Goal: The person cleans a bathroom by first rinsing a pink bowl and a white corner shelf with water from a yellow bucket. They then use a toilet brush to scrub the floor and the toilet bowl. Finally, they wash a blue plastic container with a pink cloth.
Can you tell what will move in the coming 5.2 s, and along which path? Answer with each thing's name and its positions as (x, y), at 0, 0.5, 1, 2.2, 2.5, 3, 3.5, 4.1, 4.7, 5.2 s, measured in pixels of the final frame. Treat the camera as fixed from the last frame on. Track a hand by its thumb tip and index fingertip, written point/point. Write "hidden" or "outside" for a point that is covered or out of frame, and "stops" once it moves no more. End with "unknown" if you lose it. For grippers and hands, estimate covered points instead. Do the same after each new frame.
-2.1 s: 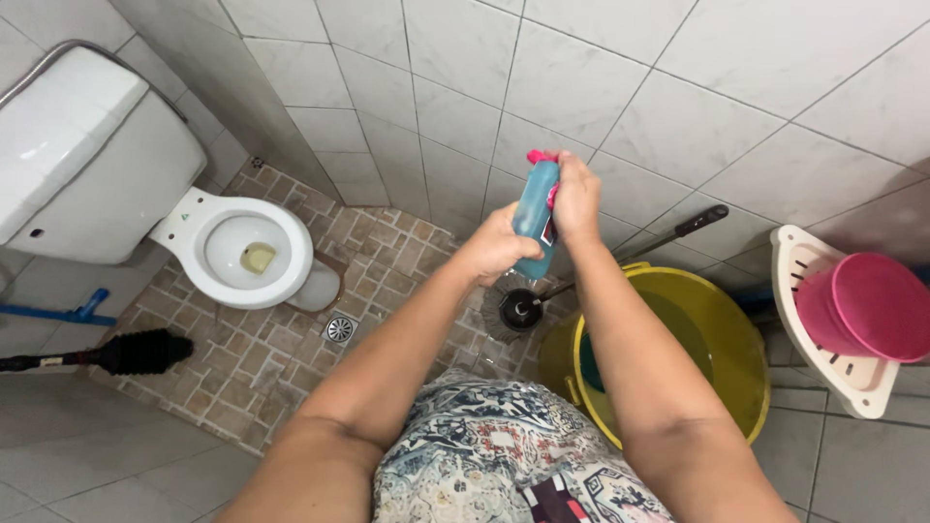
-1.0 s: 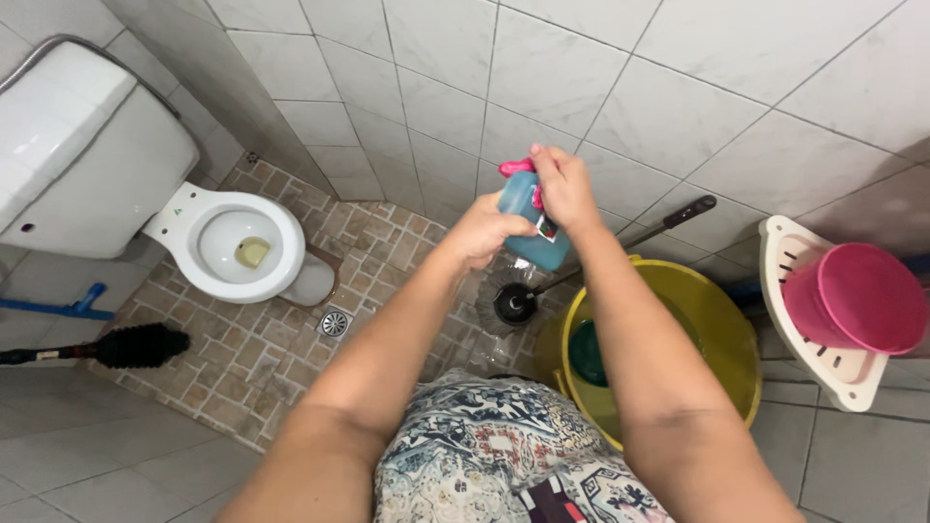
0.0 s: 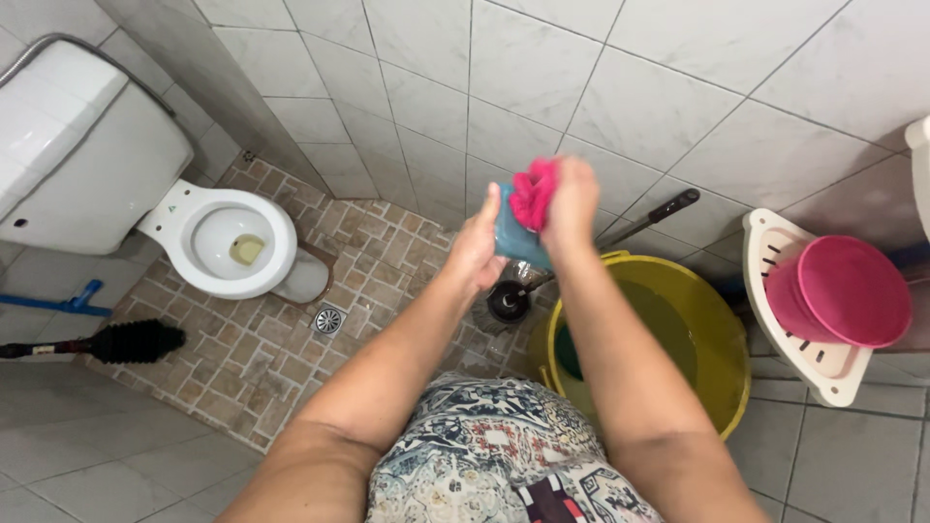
blue plastic container: (519, 230) (514, 216) (496, 219) (421, 193) (405, 184) (410, 206) (406, 200) (410, 198) (412, 191) (445, 197)
pink cloth: (533, 195) (540, 210) (526, 214) (418, 207) (391, 208) (398, 217) (415, 219) (400, 197) (393, 215) (453, 218)
left hand: (494, 187)/(521, 199) (514, 192)/(527, 198) (501, 219)/(505, 211) (405, 157)/(438, 164) (381, 153)/(439, 160) (390, 170)/(424, 165) (386, 175)/(419, 149) (388, 151)/(429, 158) (389, 152)/(433, 157) (437, 158)/(464, 174)
right hand: (568, 159)/(551, 166) (547, 177)/(533, 174) (530, 172)/(519, 170) (432, 145)/(432, 150) (397, 213)/(390, 187) (402, 198)/(402, 190) (417, 207)/(422, 210) (402, 177)/(397, 162) (403, 210)/(404, 202) (454, 210)/(456, 208)

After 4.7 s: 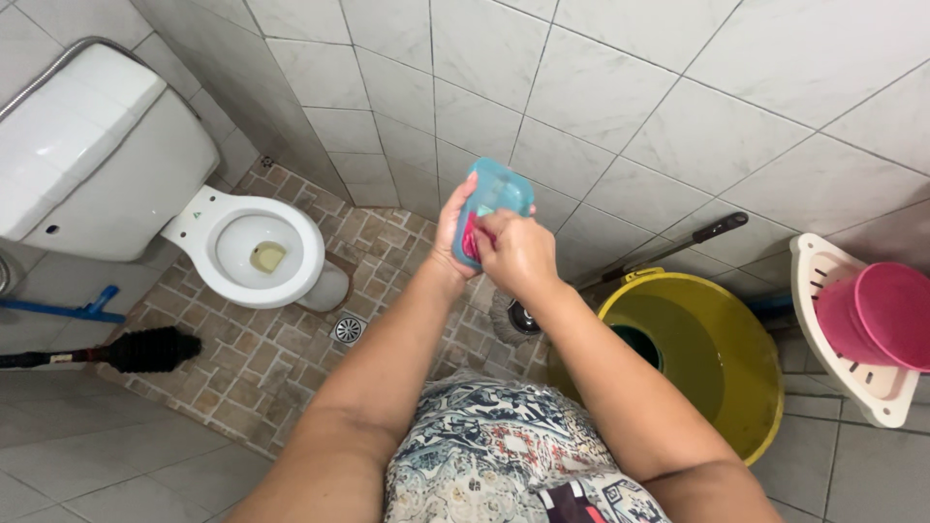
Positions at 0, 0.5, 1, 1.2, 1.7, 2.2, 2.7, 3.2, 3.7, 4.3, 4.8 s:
blue plastic container: (491, 214) (519, 219) (547, 236) (549, 225) (558, 209) (572, 226) (567, 223) (556, 225) (552, 203) (560, 198) (565, 206)
pink cloth: (472, 237) (524, 239) (553, 241) (555, 242) (559, 271) (574, 214) (562, 232) (557, 243) (576, 229) (632, 217) (582, 163)
left hand: (472, 175)/(511, 180) (515, 181)/(538, 197) (561, 202)/(573, 215) (560, 197)/(571, 209) (561, 181)/(576, 189) (575, 194)/(595, 184) (565, 182)/(589, 179) (553, 183)/(575, 175) (534, 144)/(551, 168) (548, 204)/(538, 179) (565, 232)/(569, 187)
right hand: (485, 232)/(483, 224) (527, 232)/(527, 229) (560, 219)/(566, 224) (560, 240)/(560, 234) (551, 243)/(547, 245) (579, 197)/(582, 199) (559, 211)/(561, 208) (563, 228)/(567, 226) (550, 241)/(555, 222) (660, 167)/(639, 192) (592, 153)/(579, 148)

